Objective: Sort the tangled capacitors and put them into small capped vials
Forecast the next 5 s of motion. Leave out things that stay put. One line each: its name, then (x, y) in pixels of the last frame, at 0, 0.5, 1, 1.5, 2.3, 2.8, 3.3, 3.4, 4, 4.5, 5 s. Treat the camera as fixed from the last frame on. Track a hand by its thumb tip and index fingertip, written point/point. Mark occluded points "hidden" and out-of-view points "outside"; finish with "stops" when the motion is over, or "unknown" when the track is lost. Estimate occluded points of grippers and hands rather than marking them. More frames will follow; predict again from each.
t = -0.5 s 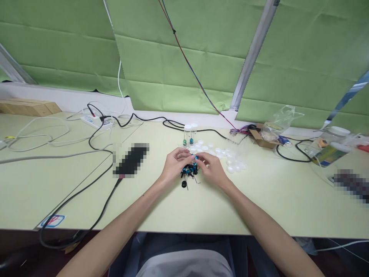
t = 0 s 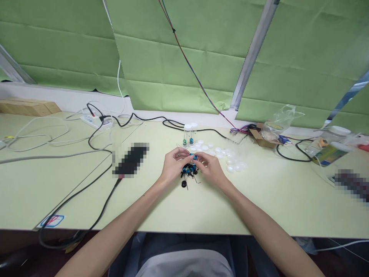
small black capacitor: hidden hidden hidden hidden hidden hidden hidden hidden (196, 161) (198, 154) (199, 151)
left hand: (196, 156)/(190, 154) (192, 152)/(186, 149) stops
right hand: (194, 161)/(192, 157) (204, 161)/(199, 157) (203, 161)/(200, 156) (194, 172)/(198, 171) (198, 172)/(196, 171) (197, 172)/(197, 174) (198, 173)/(198, 176) (197, 172)/(198, 175) (197, 158)/(201, 160) (199, 158)/(199, 154) (200, 154)/(197, 149)

